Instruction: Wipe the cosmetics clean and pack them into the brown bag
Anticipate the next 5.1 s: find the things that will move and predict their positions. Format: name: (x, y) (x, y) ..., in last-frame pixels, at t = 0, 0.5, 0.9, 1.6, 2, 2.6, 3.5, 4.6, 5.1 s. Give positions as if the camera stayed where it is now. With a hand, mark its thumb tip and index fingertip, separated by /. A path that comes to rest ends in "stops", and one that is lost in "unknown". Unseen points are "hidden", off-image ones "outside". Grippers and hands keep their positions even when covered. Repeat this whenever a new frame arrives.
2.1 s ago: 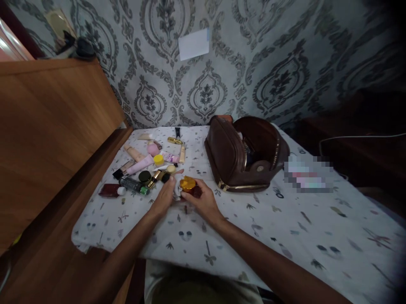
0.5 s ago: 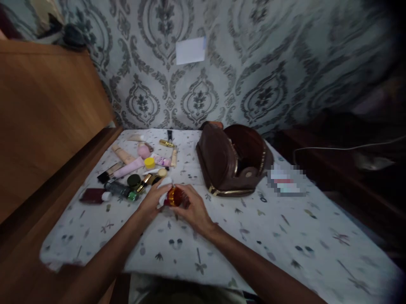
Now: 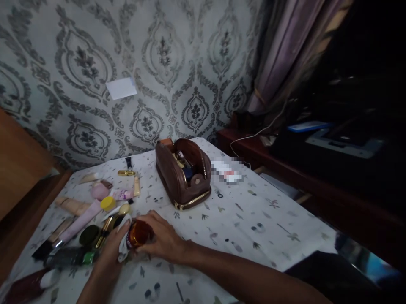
red jar with amber lid: (139, 234) (139, 232) (140, 231) (141, 228) (140, 230) (141, 226) (133, 235) (137, 223) (138, 219)
white wipe: (124, 243) (124, 237) (125, 240) (128, 236) (127, 241) (129, 238) (119, 247) (131, 236) (133, 234)
left hand: (134, 221)/(136, 222) (134, 218)/(132, 217) (135, 221)/(134, 220) (135, 217)/(136, 213) (136, 217)/(138, 218) (131, 214)/(138, 212) (125, 214)/(141, 214) (128, 224)/(136, 221) (139, 226)/(140, 214)
right hand: (134, 256)/(133, 219) (134, 253)/(134, 220) (135, 253)/(134, 216) (136, 245)/(137, 215) (138, 246)/(133, 216) (137, 242)/(135, 216) (133, 248)/(129, 222) (139, 225)/(141, 225) (141, 224)/(140, 223)

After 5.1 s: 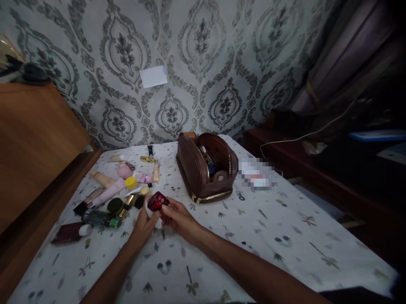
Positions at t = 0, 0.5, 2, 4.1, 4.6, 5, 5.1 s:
red jar with amber lid: (158, 203) (164, 204) (176, 194) (196, 142) stops
white wipe: (152, 215) (159, 223) (164, 228) hidden hidden (167, 226) (166, 228)
left hand: (159, 209)/(158, 199) (162, 212)/(161, 211) (161, 208)/(163, 205) unknown
right hand: (162, 206)/(160, 207) (158, 215)/(164, 198) (171, 205)/(176, 183) (192, 142)/(195, 140) (193, 144)/(195, 140) (196, 125)/(195, 129) (192, 126)/(191, 131)

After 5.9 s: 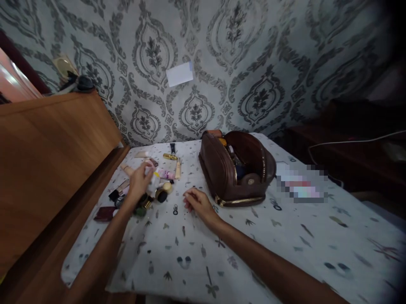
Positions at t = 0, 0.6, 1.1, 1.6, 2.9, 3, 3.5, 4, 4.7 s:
white wipe: (153, 178) (144, 167) (182, 211) (176, 206) (190, 206) (189, 211) (173, 201) (177, 214) (181, 211)
round pink jar: (146, 162) (140, 158) (186, 191) (185, 201) (192, 201) (192, 195) (189, 199) (183, 205) (189, 212)
left hand: (154, 171)/(153, 168) (151, 153)/(146, 157) (188, 194)/(184, 183) (169, 190)/(173, 189) (192, 203)/(187, 190) (194, 206)/(187, 193) (172, 186)/(175, 183) (181, 198)/(178, 190) (187, 194)/(191, 189)
right hand: (183, 193)/(185, 199) (182, 198)/(184, 203) (191, 193)/(185, 189) (186, 203)/(185, 195) (190, 201)/(190, 194) (197, 191)/(191, 195) (192, 198)/(188, 194) (186, 216)/(186, 192) (182, 218)/(186, 201)

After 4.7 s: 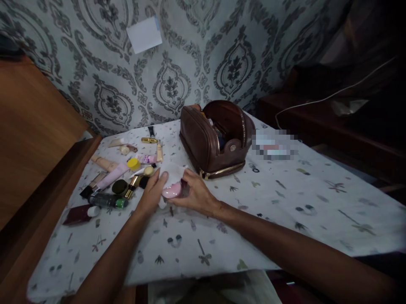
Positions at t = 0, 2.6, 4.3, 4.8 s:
white wipe: (165, 191) (159, 196) hidden hidden
left hand: (169, 171)/(173, 167) (163, 176)/(168, 173) unknown
right hand: (168, 198)/(170, 180) (180, 185)/(167, 179) (180, 185)/(168, 185) (185, 174)/(171, 180)

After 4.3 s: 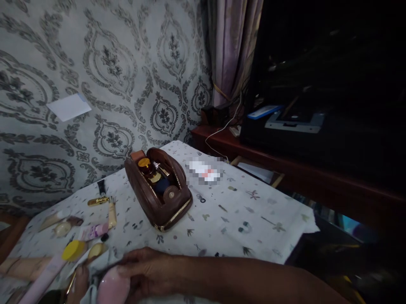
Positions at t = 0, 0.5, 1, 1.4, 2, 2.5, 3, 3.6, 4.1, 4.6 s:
white wipe: hidden hidden (99, 281) (111, 275) (101, 289) (109, 280) (111, 269) (104, 274) (104, 282) (112, 274)
round pink jar: (114, 287) (119, 270) (123, 273) (119, 259) (114, 270) (117, 253) (116, 268) (116, 259) (120, 270) (126, 257)
right hand: (118, 275)/(112, 271) (125, 251)/(118, 260) outside/(120, 261) (115, 266)/(115, 261) (110, 268)/(110, 273) (122, 240)/(117, 256) (114, 260)/(118, 253) (112, 283)/(116, 249) (115, 294)/(103, 266) (121, 287)/(118, 250)

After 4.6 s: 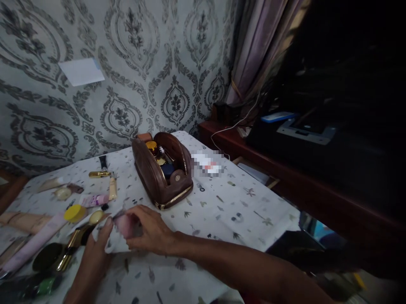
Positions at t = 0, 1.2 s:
left hand: (114, 218)/(114, 217) (130, 226)/(119, 211)
right hand: (123, 247)/(122, 217) (128, 214)/(130, 205)

